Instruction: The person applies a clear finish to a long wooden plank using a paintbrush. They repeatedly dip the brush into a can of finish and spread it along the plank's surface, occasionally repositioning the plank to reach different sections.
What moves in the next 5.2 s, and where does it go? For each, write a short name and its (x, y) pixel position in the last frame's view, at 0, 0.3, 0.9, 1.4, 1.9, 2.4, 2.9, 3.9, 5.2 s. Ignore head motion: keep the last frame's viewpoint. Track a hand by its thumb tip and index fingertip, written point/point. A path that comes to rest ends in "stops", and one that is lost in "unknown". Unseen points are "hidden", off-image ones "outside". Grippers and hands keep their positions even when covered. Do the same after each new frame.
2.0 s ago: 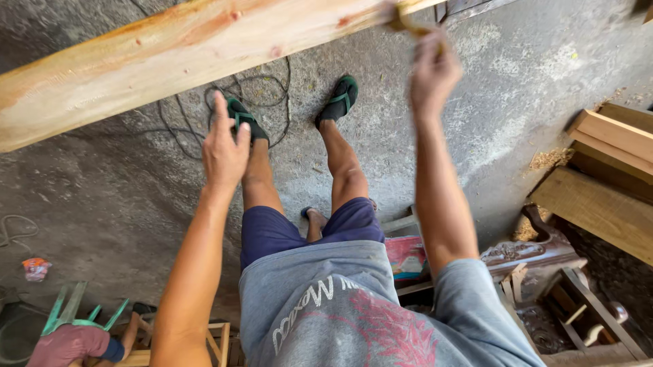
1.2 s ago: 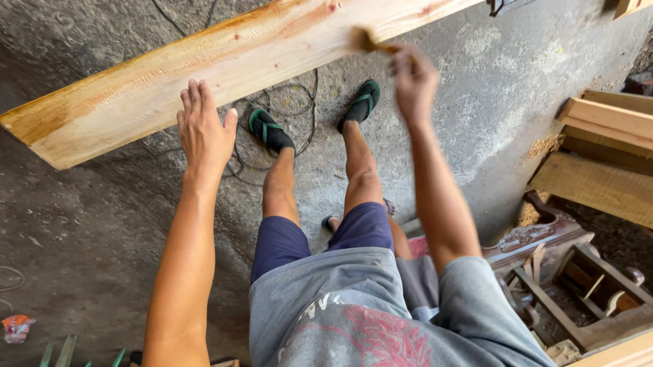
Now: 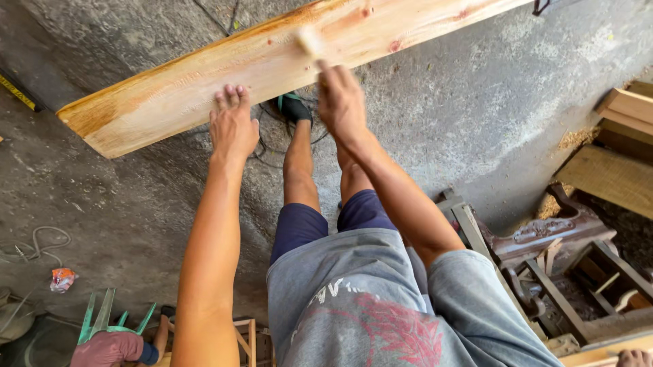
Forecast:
small yellow-handled paintbrush: (314, 51) (461, 11) (409, 44) (598, 66) outside outside outside outside outside
left hand: (255, 120)/(239, 84) (254, 117)/(240, 82) (257, 115)/(238, 80) (235, 179)/(206, 173) (355, 39)/(353, 12) (398, 9)/outside (471, 113)/(445, 110) (537, 125)/(504, 123) (384, 186)/(369, 184)
right hand: (336, 75)/(330, 56) (444, 6)/outside (421, 62)/(417, 54) (600, 89)/(598, 79) outside outside outside outside outside

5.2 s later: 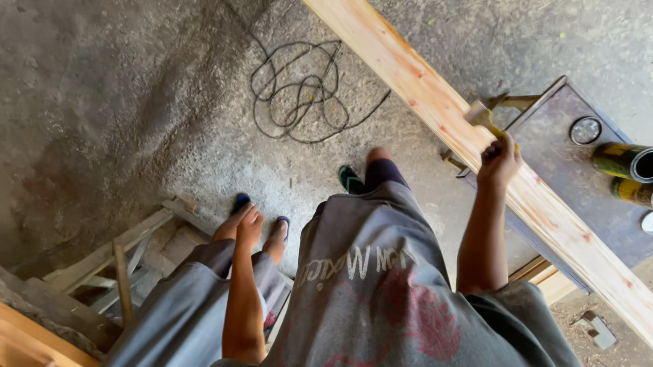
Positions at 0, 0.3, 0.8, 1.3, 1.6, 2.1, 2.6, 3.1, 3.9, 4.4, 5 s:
small yellow-handled paintbrush: (490, 124) (384, 46) outside outside (308, 5) (294, 2) outside (294, 37) (309, 30) (348, 122) (392, 225)
left hand: (266, 208)/(259, 197) (238, 172)/(234, 161) (158, 105)/(156, 98) (144, 32)/(148, 20) (148, 16)/(154, 7) (153, 12)/(158, 5) outside outside (186, 2)/outside (194, 13)/(204, 5) (287, 49)/(299, 39)
right hand: (509, 134)/(507, 138) (401, 48)/(398, 53) outside outside (300, 18)/(307, 6) (292, 8)/(297, 5) (274, 14)/(279, 10) (289, 42)/(294, 33) (300, 41)/(305, 32) unknown

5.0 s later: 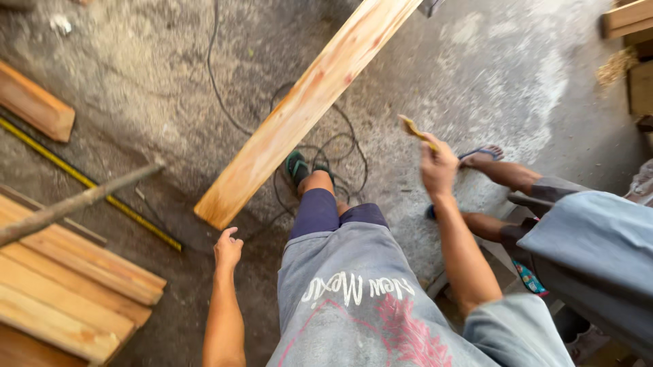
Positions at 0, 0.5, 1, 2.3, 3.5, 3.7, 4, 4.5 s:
small yellow-handled paintbrush: (416, 133) (553, 87) outside hidden (306, 54) (264, 118) (229, 179) (249, 161)
left hand: (242, 236)/(235, 224) (297, 126)/(285, 112) (312, 76)/(302, 59) (425, 157)/(406, 163) (375, 248)/(363, 249) (361, 260)/(349, 261) (348, 276)/(336, 276) (298, 293)/(289, 289)
right hand: (423, 144)/(424, 135) (567, 99)/(570, 91) outside outside (313, 29)/(315, 34) (268, 99)/(268, 103) (236, 169)/(235, 170) (255, 158)/(253, 155)

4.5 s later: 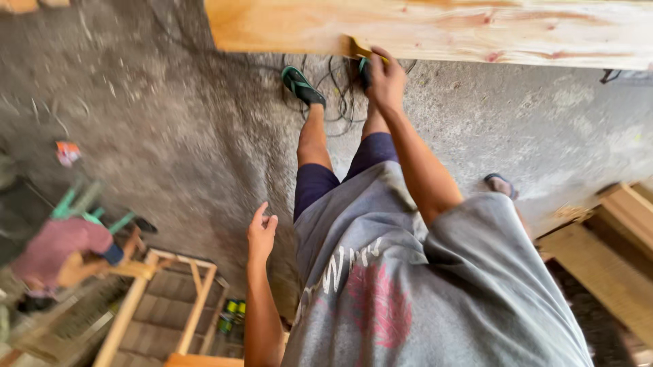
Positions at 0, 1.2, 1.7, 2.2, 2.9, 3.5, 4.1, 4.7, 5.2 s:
small yellow-handled paintbrush: (364, 51) (445, 50) (328, 23) (428, 46) (525, 67) (571, 73) (618, 79) (579, 73) outside
left hand: (275, 218)/(265, 204) (209, 135)/(206, 118) (209, 130)/(206, 114) (224, 115)/(222, 98) (313, 111)/(308, 92) (352, 107)/(347, 89) (407, 91)/(401, 76) (415, 86)/(408, 69) (450, 120)/(443, 103)
right hand: (374, 57)/(373, 50) (433, 59)/(435, 51) (345, 44)/(344, 29) (423, 69)/(424, 59) (513, 82)/(522, 71) (614, 98)/(613, 97) (618, 92)/(618, 88) (583, 81)/(582, 76) outside

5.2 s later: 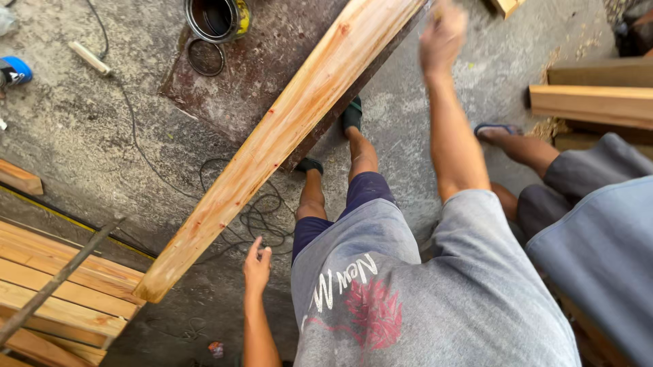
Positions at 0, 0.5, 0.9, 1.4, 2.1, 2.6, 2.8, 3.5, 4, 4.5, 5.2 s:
long wooden plank: (289, 124) (289, 124) (289, 124) (289, 124) (289, 124) (289, 124) (289, 124) (338, 69) (322, 58) (321, 42) (359, 47)
small yellow-handled paintbrush: (436, 14) (404, 91) (536, 97) (547, 12) outside outside outside outside outside outside outside
left hand: (269, 249)/(259, 237) (281, 231)/(274, 221) (294, 235)/(287, 226) (282, 212)/(270, 203) (281, 186)/(263, 168) (256, 203)/(262, 204) (259, 206)/(270, 195) (255, 204)/(259, 191) (240, 200)/(248, 195) (226, 183)/(231, 182) (217, 193)/(231, 205)
right hand: (438, 17)/(435, 18) (413, 97)/(412, 87) (549, 95)/(545, 87) (571, 3)/outside outside outside outside outside outside outside outside

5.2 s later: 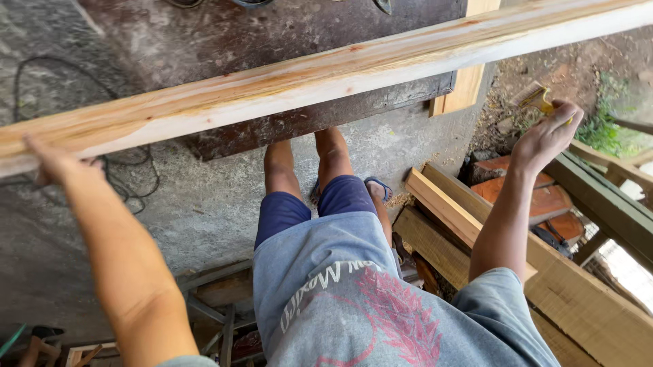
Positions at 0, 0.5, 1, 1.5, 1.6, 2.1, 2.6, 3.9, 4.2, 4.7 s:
long wooden plank: (326, 80) (189, 132) stops
small yellow-handled paintbrush: (542, 102) (415, 77) outside outside outside outside (165, 32) outside outside outside
left hand: (23, 134)/(42, 157) (189, 179)/(145, 166) (173, 296)/(166, 295) (207, 277)/(193, 268) (209, 279)/(194, 270) (205, 270)/(193, 265) (179, 282)/(170, 275) outside outside outside
right hand: (575, 109)/(554, 106) (439, 93)/(436, 80) outside outside outside outside (185, 21)/(190, 34) outside outside outside

